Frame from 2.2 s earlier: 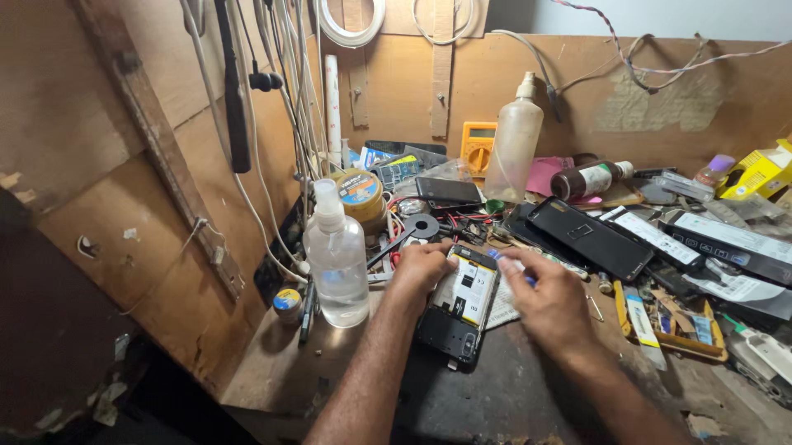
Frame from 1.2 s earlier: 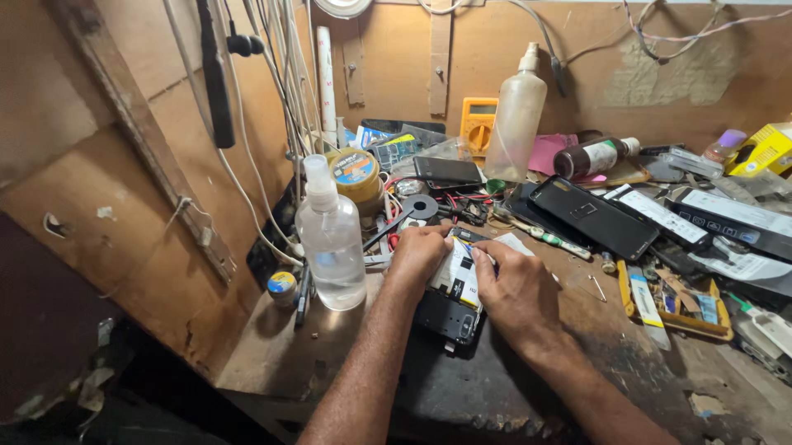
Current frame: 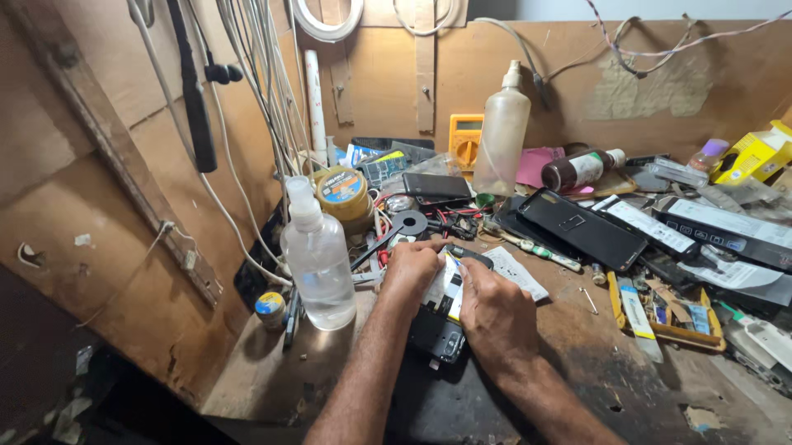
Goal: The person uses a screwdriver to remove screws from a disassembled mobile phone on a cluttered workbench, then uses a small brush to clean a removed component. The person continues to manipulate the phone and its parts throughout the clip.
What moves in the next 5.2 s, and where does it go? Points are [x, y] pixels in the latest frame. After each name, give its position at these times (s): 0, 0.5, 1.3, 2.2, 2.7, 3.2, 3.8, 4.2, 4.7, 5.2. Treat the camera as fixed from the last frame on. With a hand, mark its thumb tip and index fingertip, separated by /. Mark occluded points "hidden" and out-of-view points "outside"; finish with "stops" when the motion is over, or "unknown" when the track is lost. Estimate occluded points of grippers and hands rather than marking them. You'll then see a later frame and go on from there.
blue precision screwdriver: [459, 263] [460, 262] [536, 272] [548, 286] [546, 285] [542, 282] [550, 281] [547, 282] [540, 288] [537, 289]
small black phone circuit board: [468, 255] [468, 255] [468, 256] [468, 259] [474, 257] [477, 257] [484, 248] [488, 249] hidden hidden
left hand: [437, 266]/[448, 239] [450, 254]/[453, 240] [448, 259]/[447, 246] [445, 247]/[441, 250] [453, 249]/[441, 265] [465, 254]/[455, 255] [451, 242]/[459, 235] [458, 250]/[483, 236] [467, 248]/[487, 239] [472, 250]/[487, 240]
right hand: [463, 270]/[463, 264] [467, 269]/[466, 261] [526, 263]/[530, 257] [534, 279]/[539, 271] [534, 276]/[538, 270] [530, 277]/[536, 272] [537, 272]/[545, 271] [537, 281]/[551, 283] [533, 286]/[544, 290] [532, 291]/[544, 291]

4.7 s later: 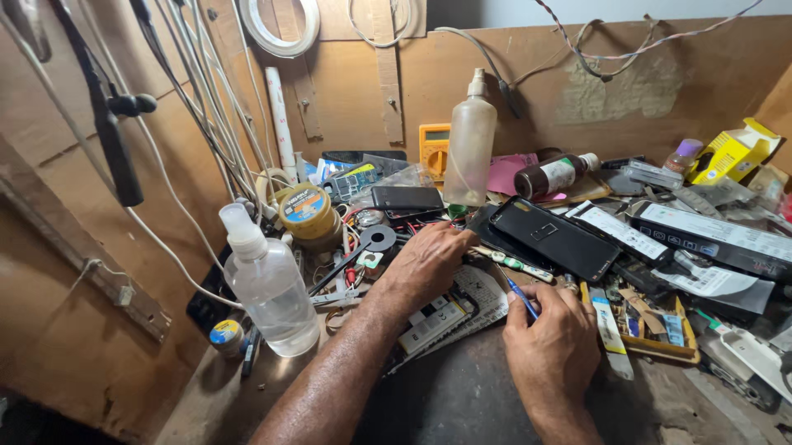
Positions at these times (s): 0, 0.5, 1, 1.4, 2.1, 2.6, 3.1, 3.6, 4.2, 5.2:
small black phone circuit board: hidden hidden hidden [463, 222] [472, 246] [479, 263] [447, 273] [444, 273] [454, 267] [452, 264]
worn white and green toothbrush: [512, 263] [512, 263] [512, 263] [512, 263] [512, 263] [512, 263] [512, 263] [494, 256] [470, 260] [470, 271]
left hand: [448, 258]/[468, 248] [453, 260]/[467, 249] [453, 245]/[474, 221] [458, 222]/[463, 198] [456, 240]/[445, 214] [467, 253]/[473, 247] [428, 251]/[444, 244] [428, 254]/[443, 244] [432, 253]/[444, 238] [429, 249]/[439, 237]
right hand: [513, 295]/[525, 298] [513, 300]/[526, 299] [512, 300]/[527, 293] [513, 293]/[528, 290] [504, 278]/[507, 268] [489, 287]/[486, 263] [522, 257]/[523, 251] [519, 258]/[523, 259] [488, 273]/[486, 250] [492, 293]/[492, 265]

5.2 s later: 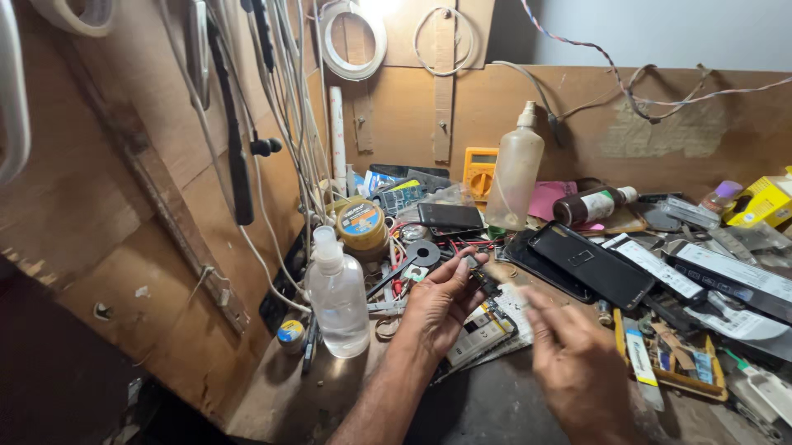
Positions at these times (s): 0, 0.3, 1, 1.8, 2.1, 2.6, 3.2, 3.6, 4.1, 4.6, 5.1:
worn white and green toothbrush: [521, 295] [524, 289] [523, 291] [512, 292] [515, 290] [540, 288] [533, 296] [536, 300] [533, 305] [543, 303] [533, 304]
left hand: [462, 261]/[472, 249] [468, 267]/[479, 253] [475, 269]/[485, 259] [472, 264]/[481, 254] [473, 258]/[481, 250] [474, 257]/[483, 253] [487, 268]/[495, 275] [491, 270]/[499, 275] [495, 273]/[508, 272] [498, 269]/[504, 276] [488, 270]/[502, 271]
right hand: [526, 312]/[527, 284] [526, 299]/[525, 275] [525, 292]/[528, 273] [515, 306]/[517, 281] [520, 305]/[522, 279] [542, 305]/[542, 283] [526, 312]/[525, 285] [532, 318]/[533, 289] [532, 326]/[533, 292] [546, 314]/[543, 285] [535, 315]/[532, 290]

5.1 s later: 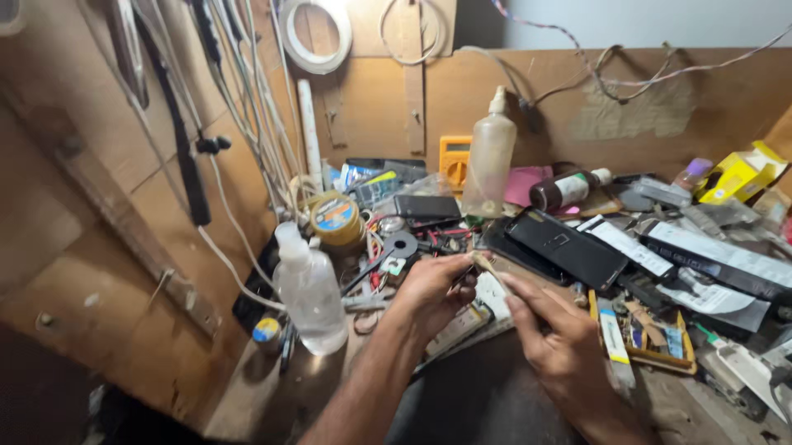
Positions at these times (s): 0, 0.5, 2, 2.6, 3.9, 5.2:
small black phone circuit board: [468, 273] [467, 273] [492, 279] [502, 279] [481, 291] [490, 287]
worn white and green toothbrush: [509, 290] [550, 279] [509, 276] [511, 282] [509, 305] [540, 293]
left hand: [470, 259]/[484, 260] [457, 246]/[464, 247] [480, 248]/[484, 251] [486, 249]/[493, 252] [482, 265]/[485, 265] [490, 272]/[503, 279]
right hand: [515, 301]/[512, 277] [558, 298]/[543, 298] [503, 288]/[502, 256] [509, 287]/[509, 262] [504, 317]/[495, 280] [532, 307]/[528, 272]

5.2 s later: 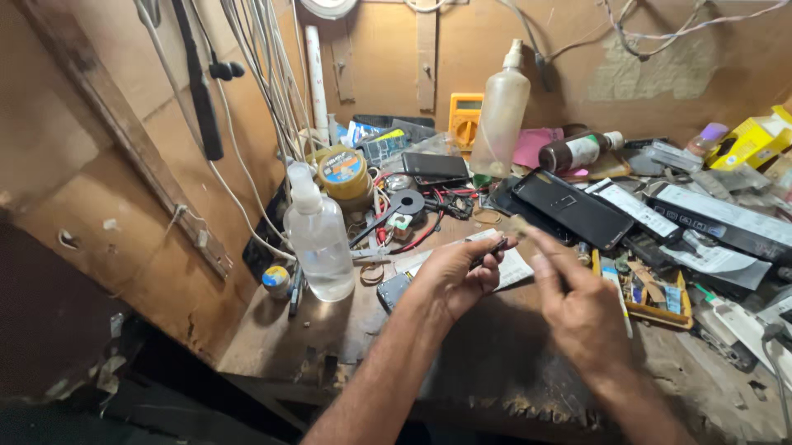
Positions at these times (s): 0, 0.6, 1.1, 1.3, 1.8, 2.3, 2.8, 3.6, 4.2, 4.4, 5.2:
small black phone circuit board: [494, 250] [491, 252] [490, 258] [491, 258] [500, 265] [493, 253] [506, 257] [502, 264] [489, 257] [494, 260] [499, 266]
worn white and green toothbrush: [544, 253] [540, 265] [539, 277] [556, 256] [522, 262] [526, 266] [525, 255] [526, 265] [553, 276] [546, 278] [524, 280]
left hand: [494, 235]/[507, 243] [493, 239]/[501, 244] [494, 242]/[495, 248] [497, 240]/[509, 243] [490, 234]/[496, 241] [483, 225]/[486, 227] [490, 227]/[498, 231] [487, 231]/[494, 238] [477, 226]/[484, 235] [478, 233]/[489, 238] [490, 241]/[493, 239]
right hand: [535, 267]/[533, 233] [532, 273]/[531, 238] [538, 296]/[535, 262] [549, 264]/[549, 231] [518, 272]/[517, 238] [519, 272]/[519, 234] [518, 261]/[514, 227] [520, 272]/[511, 233] [544, 281]/[547, 254] [541, 282]/[539, 248] [519, 285]/[518, 245]

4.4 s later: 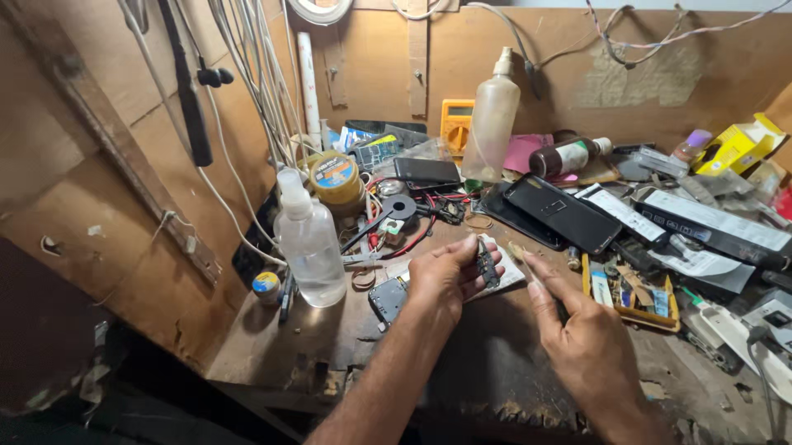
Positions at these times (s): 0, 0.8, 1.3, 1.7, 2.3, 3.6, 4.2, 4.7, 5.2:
small black phone circuit board: [486, 265] [491, 271] [502, 274] [494, 274] [494, 268] [485, 275] stops
worn white and green toothbrush: [537, 283] [515, 284] [524, 273] [521, 285] [543, 295] [531, 285] [526, 282] [518, 286] [527, 281]
left hand: [470, 237]/[481, 243] [482, 246]/[485, 244] [490, 251]/[491, 253] [486, 251]/[494, 251] [481, 248]/[487, 242] [492, 256]/[494, 258] stops
right hand: [532, 287]/[529, 253] [510, 290]/[509, 251] [513, 276]/[512, 245] [513, 290]/[513, 254] [535, 304]/[527, 275] [522, 295]/[517, 255] [520, 290]/[517, 244] [511, 299]/[503, 253] [521, 292]/[515, 252]

